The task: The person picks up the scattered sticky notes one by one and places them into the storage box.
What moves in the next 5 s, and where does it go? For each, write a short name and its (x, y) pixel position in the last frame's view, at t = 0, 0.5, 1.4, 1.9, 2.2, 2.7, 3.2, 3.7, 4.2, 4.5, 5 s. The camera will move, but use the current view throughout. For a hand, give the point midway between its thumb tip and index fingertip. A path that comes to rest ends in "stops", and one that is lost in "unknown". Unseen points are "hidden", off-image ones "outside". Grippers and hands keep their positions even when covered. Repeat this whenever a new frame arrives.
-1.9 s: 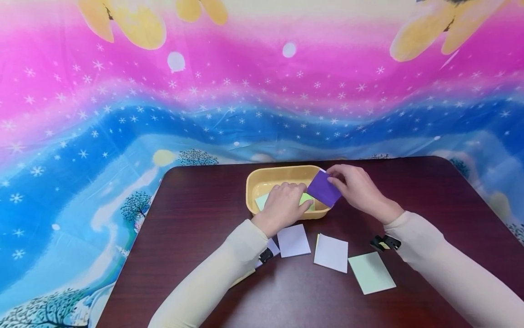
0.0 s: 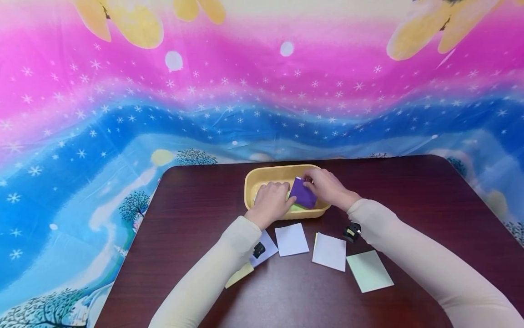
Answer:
left hand: (294, 195) (290, 194) (287, 196) (287, 196) (288, 195) (288, 192) (288, 192) (286, 194) (286, 196) (285, 198) (281, 202)
right hand: (306, 182) (303, 185) (301, 187) (299, 187) (299, 185) (296, 184) (297, 187) (297, 190) (296, 197) (293, 200) (290, 206)

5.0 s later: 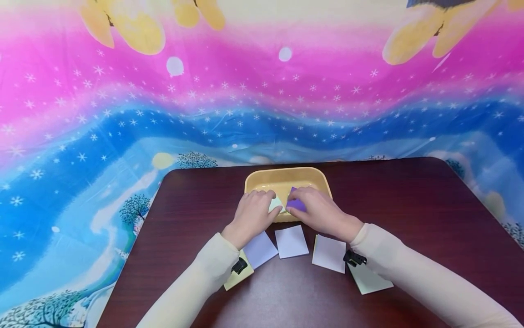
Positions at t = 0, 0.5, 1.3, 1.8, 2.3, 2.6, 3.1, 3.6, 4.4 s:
left hand: (280, 203) (278, 208) (274, 214) (269, 217) (265, 219) (261, 221) (255, 226) (246, 233) (239, 251)
right hand: (289, 207) (287, 213) (284, 222) (282, 226) (278, 232) (276, 237) (271, 244) (266, 249) (259, 254)

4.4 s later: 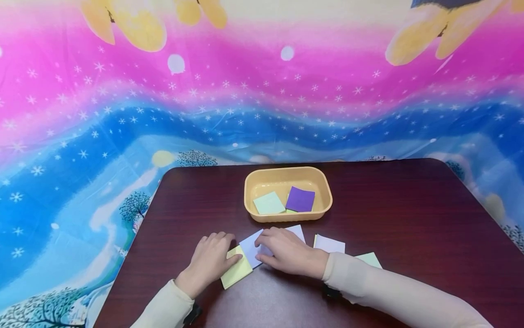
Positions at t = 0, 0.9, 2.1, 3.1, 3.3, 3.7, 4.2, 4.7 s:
yellow sticky note pad: (235, 268) (235, 268) (233, 267) (231, 258) (231, 256) (229, 252) (230, 247) (232, 240)
left hand: (239, 250) (236, 263) (232, 260) (231, 250) (231, 248) (230, 243) (231, 238) (232, 232)
right hand: (259, 253) (252, 257) (251, 256) (251, 250) (251, 248) (250, 244) (251, 241) (251, 237)

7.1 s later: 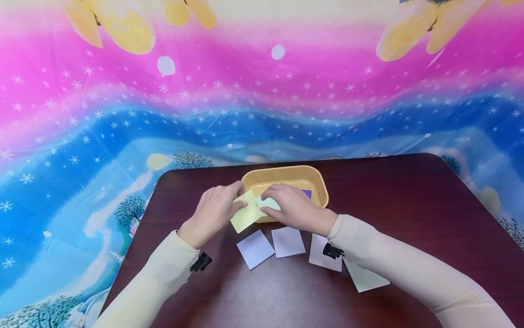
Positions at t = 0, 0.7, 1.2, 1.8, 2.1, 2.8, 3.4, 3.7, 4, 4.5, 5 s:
yellow sticky note pad: (245, 211) (252, 202) (255, 196) (258, 194) (259, 194) (263, 196) (266, 199) stops
left hand: (246, 202) (253, 193) (255, 186) (260, 185) (263, 184) (267, 186) (269, 191) stops
right hand: (264, 206) (271, 199) (274, 194) (278, 191) (280, 191) (282, 192) (283, 193) stops

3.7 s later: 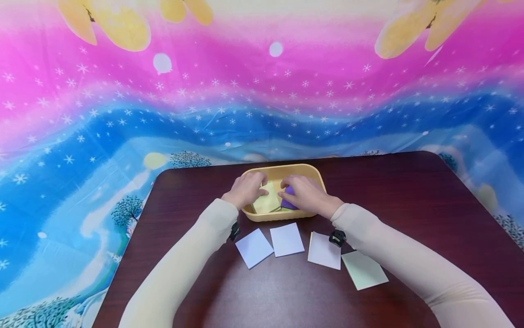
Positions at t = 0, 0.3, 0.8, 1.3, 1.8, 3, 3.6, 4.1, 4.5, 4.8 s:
left hand: (269, 190) (268, 190) (268, 189) (269, 191) (270, 190) (277, 189) (281, 191) (287, 192) (294, 196) (296, 199)
right hand: (283, 192) (283, 192) (283, 193) (283, 195) (283, 194) (284, 192) (287, 191) (291, 191) (295, 194) (298, 196)

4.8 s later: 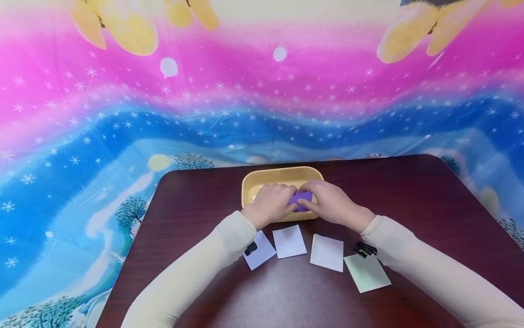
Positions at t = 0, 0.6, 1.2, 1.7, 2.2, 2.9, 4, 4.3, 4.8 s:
left hand: (299, 200) (308, 205) (314, 212) (317, 219) (323, 227) (331, 239) (334, 254) stops
right hand: (300, 198) (310, 203) (319, 212) (328, 219) (338, 226) (345, 240) (354, 262) (358, 267) (360, 269)

